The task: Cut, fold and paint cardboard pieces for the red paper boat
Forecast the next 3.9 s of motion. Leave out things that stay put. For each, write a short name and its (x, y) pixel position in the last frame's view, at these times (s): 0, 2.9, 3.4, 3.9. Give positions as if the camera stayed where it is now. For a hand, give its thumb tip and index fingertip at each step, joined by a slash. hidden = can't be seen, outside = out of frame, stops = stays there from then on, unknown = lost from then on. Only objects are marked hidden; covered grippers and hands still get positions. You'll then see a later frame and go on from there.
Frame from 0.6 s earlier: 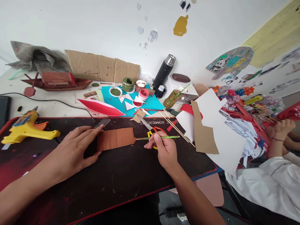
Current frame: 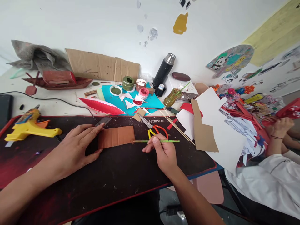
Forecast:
brown painted cardboard strip: (115, 137) outside outside outside
left hand: (102, 146)/(104, 122) outside unknown
right hand: (154, 136)/(148, 145) (161, 131)/(157, 139) stops

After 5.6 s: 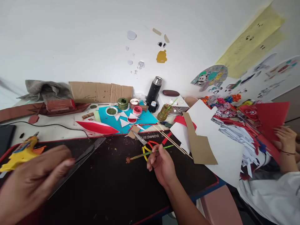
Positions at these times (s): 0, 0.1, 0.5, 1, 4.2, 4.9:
green-handled paintbrush with brown tip: (150, 153) (151, 153) (157, 157) (151, 158) (161, 131) (165, 136)
right hand: (161, 143)/(153, 152) (164, 143)/(155, 152) (167, 148)/(158, 155) (145, 155)/(134, 155) (159, 140)/(154, 147) (165, 145)/(159, 153)

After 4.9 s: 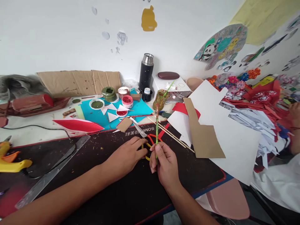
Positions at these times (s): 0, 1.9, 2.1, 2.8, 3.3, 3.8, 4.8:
green-handled paintbrush with brown tip: (157, 131) (164, 95) (166, 96) (163, 94) stops
red paper boat: (79, 126) (79, 126) (79, 126) (79, 126) (81, 127) (93, 133) (93, 134)
right hand: (157, 143)/(151, 151) (173, 93)/(166, 107) (175, 101)/(170, 113) (121, 142)/(125, 151) (103, 116)/(107, 123) (96, 125)/(100, 122) (92, 134)/(96, 128)

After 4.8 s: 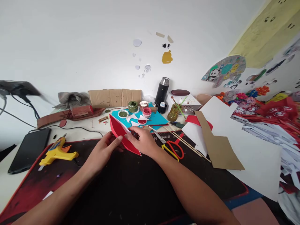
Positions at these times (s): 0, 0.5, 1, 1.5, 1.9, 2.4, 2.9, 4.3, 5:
red paper boat: (124, 135) (125, 134) (123, 133) (123, 133) (123, 133) (123, 134) (121, 129) (112, 128) (104, 135)
left hand: (126, 136)/(124, 133) (125, 136)/(123, 132) (122, 134)/(122, 133) (125, 137)/(123, 134) (123, 135)/(123, 133) (122, 135)/(123, 134) (124, 134)/(121, 134) (119, 131)/(116, 128) (114, 131)/(110, 133)
right hand: (123, 135)/(125, 131) (126, 131)/(126, 131) (123, 134)/(124, 133) (122, 134)/(124, 132) (125, 130)/(126, 134) (123, 132)/(124, 135) (122, 136)/(122, 135) (123, 133)/(125, 130) (119, 139)/(120, 139)

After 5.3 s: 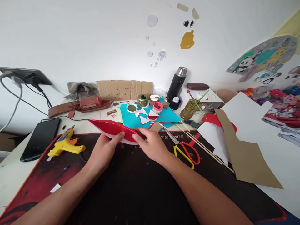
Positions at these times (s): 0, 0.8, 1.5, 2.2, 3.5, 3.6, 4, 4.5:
red paper boat: (117, 132) (120, 132) (116, 130) (121, 128) (129, 125) (131, 125) (131, 125) (130, 127)
left hand: (127, 130)/(125, 132) (132, 134)/(126, 128) (123, 129)/(118, 125) (113, 126)/(119, 116) (106, 117)/(114, 118) (108, 117)/(114, 119) (107, 118)/(116, 122) (124, 138)/(125, 124)
right hand: (132, 134)/(129, 132) (134, 132)/(130, 132) (128, 136)/(129, 131) (135, 129)/(134, 135) (152, 114)/(150, 123) (155, 112)/(151, 123) (154, 111)/(152, 124) (155, 110)/(150, 127)

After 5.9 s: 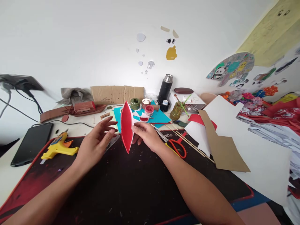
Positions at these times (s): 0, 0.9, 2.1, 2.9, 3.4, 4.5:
red paper boat: (127, 127) (123, 130) (129, 133) (129, 134) (130, 135) (124, 134)
left hand: (118, 130)/(117, 118) (121, 131)/(123, 130) (129, 139)/(125, 134) (129, 141)/(126, 136) (130, 141)/(126, 136) (122, 131)/(124, 133)
right hand: (129, 126)/(130, 128) (125, 131)/(128, 131) (124, 130)/(128, 133) (127, 128)/(131, 136) (126, 129)/(130, 136) (126, 127)/(128, 135)

